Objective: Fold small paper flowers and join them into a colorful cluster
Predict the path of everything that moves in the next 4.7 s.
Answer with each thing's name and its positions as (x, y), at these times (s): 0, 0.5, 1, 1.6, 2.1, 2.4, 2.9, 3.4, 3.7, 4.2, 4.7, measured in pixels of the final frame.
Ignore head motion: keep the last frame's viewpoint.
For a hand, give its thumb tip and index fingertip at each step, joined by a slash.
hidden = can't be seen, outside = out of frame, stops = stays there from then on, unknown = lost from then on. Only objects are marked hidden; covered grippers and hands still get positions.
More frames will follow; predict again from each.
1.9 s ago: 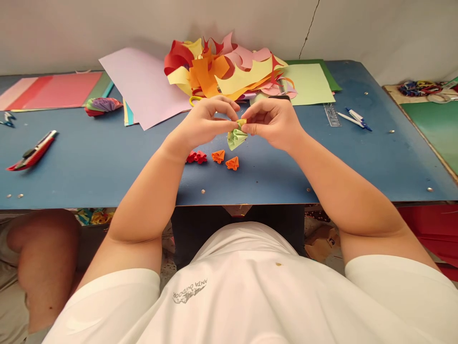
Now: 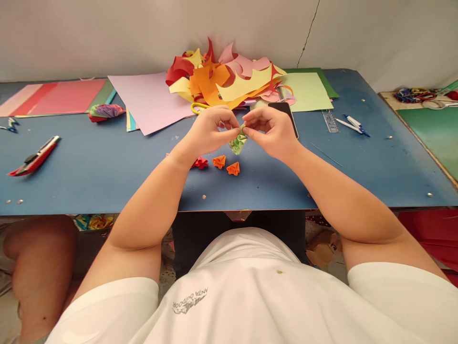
green, yellow and purple paper flower cluster: (238, 141) (237, 143) (242, 134) (239, 139) (239, 135) (239, 130) (236, 137) (237, 137) (233, 133) (230, 125) (233, 125)
left hand: (235, 135)/(235, 136) (245, 135)/(234, 136) (253, 132)/(244, 119) (253, 140)/(240, 133) (253, 138)/(239, 127) (254, 127)/(235, 126) (252, 136)/(240, 131) (255, 141)/(237, 131) (245, 143)/(234, 133) (248, 127)/(229, 121) (241, 108)/(233, 116)
right hand: (237, 134)/(240, 125) (231, 137)/(237, 135) (247, 128)/(252, 126) (244, 137)/(242, 136) (239, 132)/(242, 129) (245, 125)/(249, 125) (246, 132)/(241, 135) (244, 136)/(244, 135) (245, 137)/(244, 136) (242, 135)/(236, 115) (249, 131)/(233, 121)

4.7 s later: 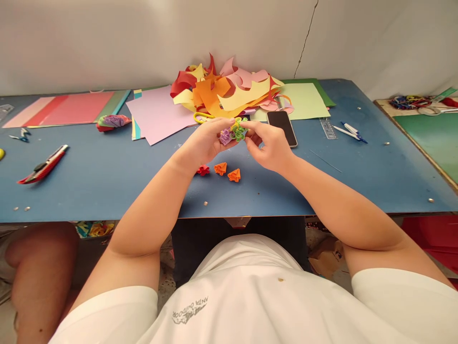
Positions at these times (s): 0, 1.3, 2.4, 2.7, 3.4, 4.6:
green, yellow and purple paper flower cluster: (234, 133) (235, 136) (239, 146) (242, 150) (241, 154) (245, 153)
left hand: (242, 118)/(234, 124) (248, 142)/(234, 134) (247, 144)/(242, 136) (242, 149)/(237, 142) (243, 144)/(235, 143) (244, 143)/(238, 146)
right hand: (249, 139)/(234, 129) (245, 137)/(242, 139) (249, 139)/(242, 139) (249, 144)/(239, 143) (245, 142)/(241, 147) (247, 142)/(237, 142)

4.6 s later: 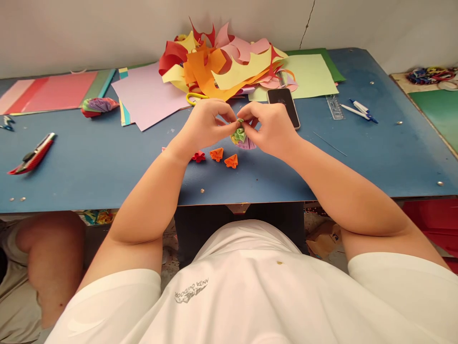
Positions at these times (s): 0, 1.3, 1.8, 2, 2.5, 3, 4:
green, yellow and purple paper flower cluster: (242, 137) (235, 129) (234, 129) (235, 137) (233, 133) (232, 111) (228, 106)
left hand: (241, 126)/(234, 130) (251, 114)/(239, 124) (244, 106)/(238, 121) (254, 110)/(241, 129) (242, 104)/(241, 122) (229, 88)/(234, 100) (245, 126)/(236, 100)
right hand: (244, 124)/(234, 125) (230, 122)/(239, 122) (238, 117)/(233, 121) (232, 126)/(238, 126) (233, 116)/(239, 111) (223, 135)/(238, 119) (234, 126)/(231, 115)

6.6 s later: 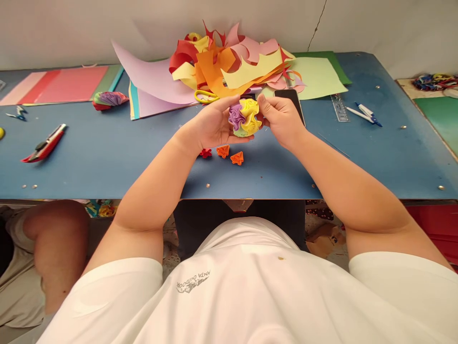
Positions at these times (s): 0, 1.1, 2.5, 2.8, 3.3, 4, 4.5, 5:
green, yellow and purple paper flower cluster: (245, 118) (234, 113) (244, 104) (237, 116) (245, 113) (244, 104) (241, 103) (245, 101)
left hand: (244, 92)/(254, 113) (229, 84)/(240, 107) (241, 122)/(242, 85) (245, 131)/(246, 98) (261, 126)/(251, 103) (246, 111)/(243, 89) (241, 108)/(230, 93) (239, 113)/(240, 91)
right hand: (259, 88)/(254, 119) (233, 128)/(242, 118) (250, 99)/(255, 96) (247, 97)/(248, 101) (248, 113)/(247, 99) (254, 110)/(246, 98) (248, 109)/(247, 102) (243, 117)/(248, 103)

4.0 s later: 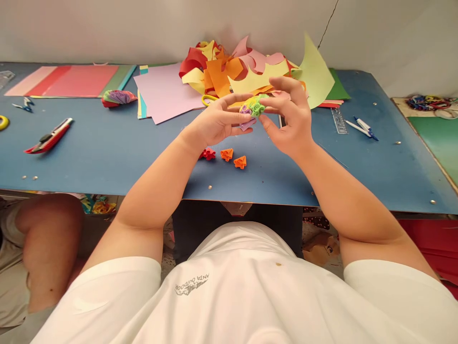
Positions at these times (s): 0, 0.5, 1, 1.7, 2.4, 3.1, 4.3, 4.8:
green, yellow and purple paper flower cluster: (251, 111) (248, 110) (252, 108) (247, 109) (246, 113) (241, 115) (246, 119) (245, 120)
small orange paper flower: (240, 162) (240, 162) (240, 162) (240, 162) (240, 162) (240, 162) (247, 128) (250, 128)
left hand: (253, 118)/(251, 97) (249, 115)/(238, 100) (246, 120)/(248, 99) (254, 119)/(250, 107) (253, 108)/(249, 108) (242, 118)/(238, 110) (249, 119)/(253, 109) (254, 118)/(248, 111)
right hand: (261, 118)/(253, 105) (254, 116)/(254, 109) (250, 123)/(255, 110) (253, 119)/(254, 117) (255, 121)/(247, 122) (248, 159)/(235, 161) (250, 122)/(252, 117) (251, 122)/(248, 122)

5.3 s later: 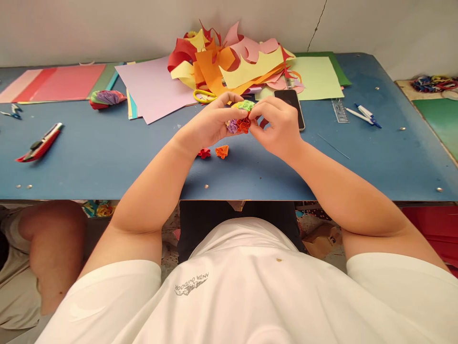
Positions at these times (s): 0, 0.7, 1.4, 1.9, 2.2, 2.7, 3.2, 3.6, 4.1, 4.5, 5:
green, yellow and purple paper flower cluster: (239, 115) (244, 115) (245, 128) (243, 134) (244, 134) (244, 136) (244, 135) (244, 136) (242, 132) (232, 124) (234, 118)
left hand: (246, 114)/(240, 103) (247, 116)/(250, 96) (245, 120)/(243, 119) (248, 121)/(239, 122) (247, 119)/(241, 123) (245, 119)/(238, 124) (249, 120)/(238, 120) (249, 121)/(239, 122) (259, 115)/(249, 109) (253, 117)/(246, 113) (251, 126)/(242, 108)
right hand: (247, 121)/(242, 123) (245, 114)/(246, 115) (251, 117)/(242, 123) (240, 122)/(240, 119) (244, 120)/(243, 118) (243, 123)/(237, 125) (235, 118)/(243, 118) (234, 119)/(244, 117) (242, 109)/(247, 117) (242, 113)/(241, 118) (239, 117)/(245, 120)

